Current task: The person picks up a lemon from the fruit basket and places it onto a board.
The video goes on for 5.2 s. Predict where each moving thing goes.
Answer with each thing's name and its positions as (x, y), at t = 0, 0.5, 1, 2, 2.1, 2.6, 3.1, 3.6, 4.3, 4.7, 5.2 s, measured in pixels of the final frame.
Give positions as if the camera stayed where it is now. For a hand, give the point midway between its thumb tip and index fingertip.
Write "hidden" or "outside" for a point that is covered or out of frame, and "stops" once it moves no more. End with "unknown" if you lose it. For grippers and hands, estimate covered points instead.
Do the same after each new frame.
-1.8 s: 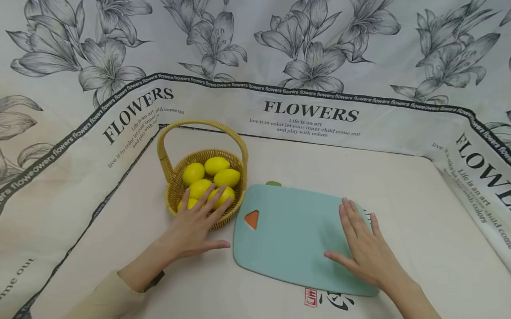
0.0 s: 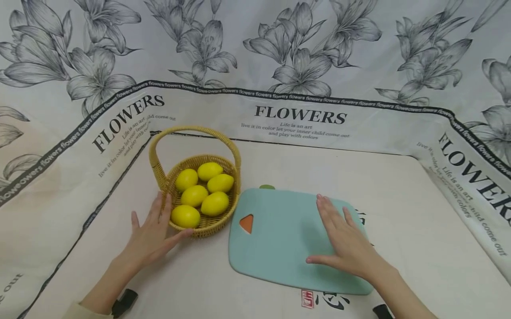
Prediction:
right hand: (319, 229) (295, 231) (271, 230) (233, 229) (226, 229) (209, 221) (201, 211) (200, 205) (195, 213) (190, 217) (187, 220)

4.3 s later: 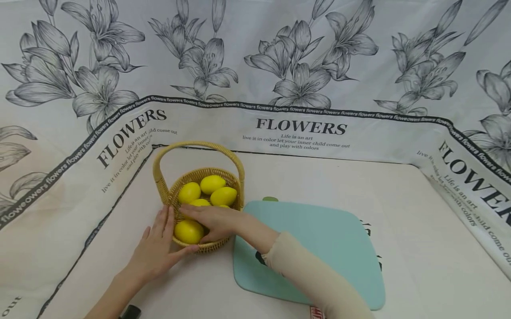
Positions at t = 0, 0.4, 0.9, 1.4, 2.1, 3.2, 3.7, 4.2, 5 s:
yellow lemon: (189, 232) (189, 232) (189, 233) (189, 233) (193, 227) (215, 217) (224, 216) (233, 216) (245, 217)
right hand: (198, 226) (193, 230) (190, 233) (192, 234) (198, 228) (221, 217) (230, 217) (239, 216) (252, 218)

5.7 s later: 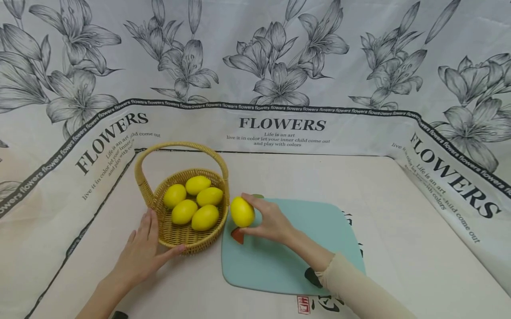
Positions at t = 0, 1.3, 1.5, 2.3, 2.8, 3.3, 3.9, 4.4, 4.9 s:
yellow lemon: (242, 212) (261, 216) (261, 216) (254, 217) stops
right hand: (250, 212) (267, 216) (267, 216) (246, 207) (217, 211) (197, 215) (193, 214) (192, 212) (191, 209)

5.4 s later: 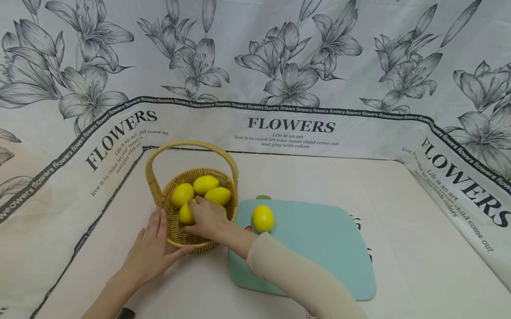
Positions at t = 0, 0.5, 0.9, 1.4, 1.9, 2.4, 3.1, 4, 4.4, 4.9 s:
yellow lemon: (187, 213) (186, 215) (188, 215) (188, 217) (185, 221) (186, 220) (201, 219) (220, 221) (240, 221) (258, 221)
right hand: (194, 214) (191, 218) (196, 214) (196, 217) (191, 219) (191, 219) (206, 219) (225, 221) (243, 223) (263, 223)

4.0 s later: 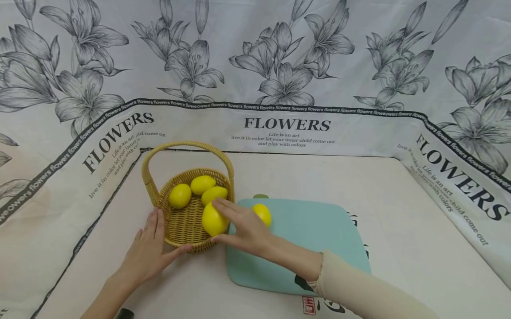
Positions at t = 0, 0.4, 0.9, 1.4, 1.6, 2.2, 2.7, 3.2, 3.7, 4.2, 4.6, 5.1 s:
yellow lemon: (215, 219) (234, 218) (252, 218) (273, 213) (283, 213) (287, 221) (287, 223) (284, 221) stops
right hand: (221, 220) (239, 221) (258, 221) (280, 216) (288, 215) (292, 222) (291, 225) (269, 206) (237, 207) (225, 215) (213, 216) (204, 217)

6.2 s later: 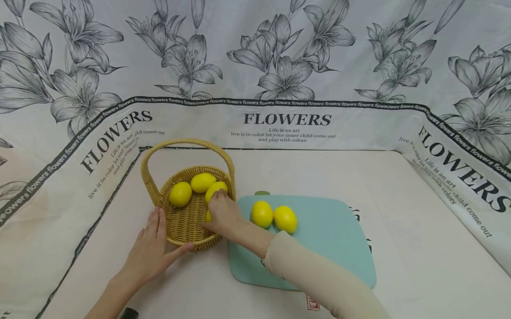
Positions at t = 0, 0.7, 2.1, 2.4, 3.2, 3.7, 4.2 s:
yellow lemon: (209, 216) (210, 219) (230, 211) (239, 210) (264, 210) (283, 211) (304, 212)
right hand: (218, 210) (223, 222) (234, 208) (242, 209) (268, 210) (287, 211) (308, 212)

